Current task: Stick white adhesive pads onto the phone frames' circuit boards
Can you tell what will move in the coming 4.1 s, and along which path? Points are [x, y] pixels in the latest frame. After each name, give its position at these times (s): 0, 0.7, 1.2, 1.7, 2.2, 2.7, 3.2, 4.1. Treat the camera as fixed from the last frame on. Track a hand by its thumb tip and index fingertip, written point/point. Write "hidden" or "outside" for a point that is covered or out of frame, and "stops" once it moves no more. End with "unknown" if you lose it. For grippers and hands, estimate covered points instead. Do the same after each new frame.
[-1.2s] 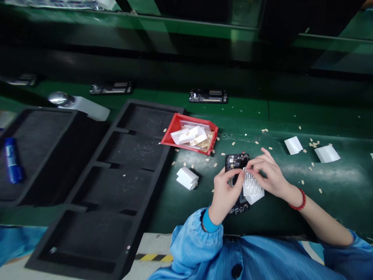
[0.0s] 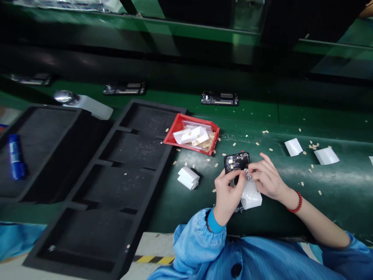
black phone frame with circuit board: [238, 180] [238, 180] [236, 181] [220, 183] [227, 196] [225, 197] [223, 189] [225, 178]
sheet of white adhesive pads: [251, 191] [252, 192] [251, 187] [252, 183] stops
left hand: [242, 172]/[248, 172] [244, 173]/[248, 174] [240, 171]/[245, 173] [227, 170]/[229, 168] [232, 184]/[238, 185] [224, 185]/[229, 198] [223, 188]/[231, 203] [232, 171]/[234, 169]
right hand: [255, 173]/[252, 183] [252, 171]/[253, 178] [254, 175]/[254, 184] [249, 174]/[263, 174] [244, 176]/[258, 177] [251, 186]/[260, 185] [245, 179]/[248, 184] [253, 173]/[257, 158]

